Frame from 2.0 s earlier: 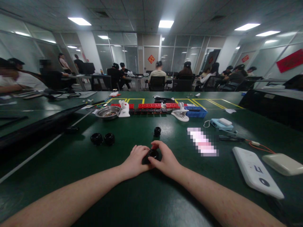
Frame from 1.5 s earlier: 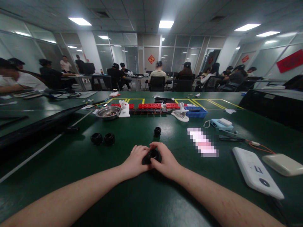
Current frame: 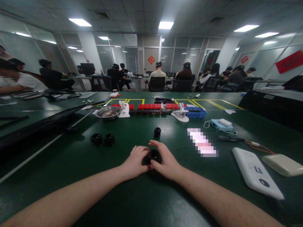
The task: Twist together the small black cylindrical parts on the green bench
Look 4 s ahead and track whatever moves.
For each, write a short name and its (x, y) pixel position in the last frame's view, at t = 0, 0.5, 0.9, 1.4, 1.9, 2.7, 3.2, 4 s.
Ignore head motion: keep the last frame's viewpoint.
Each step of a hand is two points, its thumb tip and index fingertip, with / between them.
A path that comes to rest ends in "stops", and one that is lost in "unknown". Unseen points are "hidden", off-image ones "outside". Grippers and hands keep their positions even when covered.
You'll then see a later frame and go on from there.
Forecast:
black cylindrical threaded fitting with cap: (152, 156) (152, 156) (152, 157) (152, 157) (153, 156) (153, 157) (152, 157) (110, 166)
left hand: (153, 167)/(153, 156) (153, 167)/(152, 157) (153, 167)/(153, 156) (152, 166)/(153, 156) (152, 166)/(153, 157) (153, 166)/(153, 155) (152, 167)/(153, 156) outside/(175, 223)
right hand: (154, 161)/(150, 142) (153, 160)/(152, 142) (152, 161)/(150, 143) (152, 161)/(151, 142) (153, 161)/(151, 144) (156, 160)/(150, 144) (154, 162)/(149, 142) (102, 178)/(101, 162)

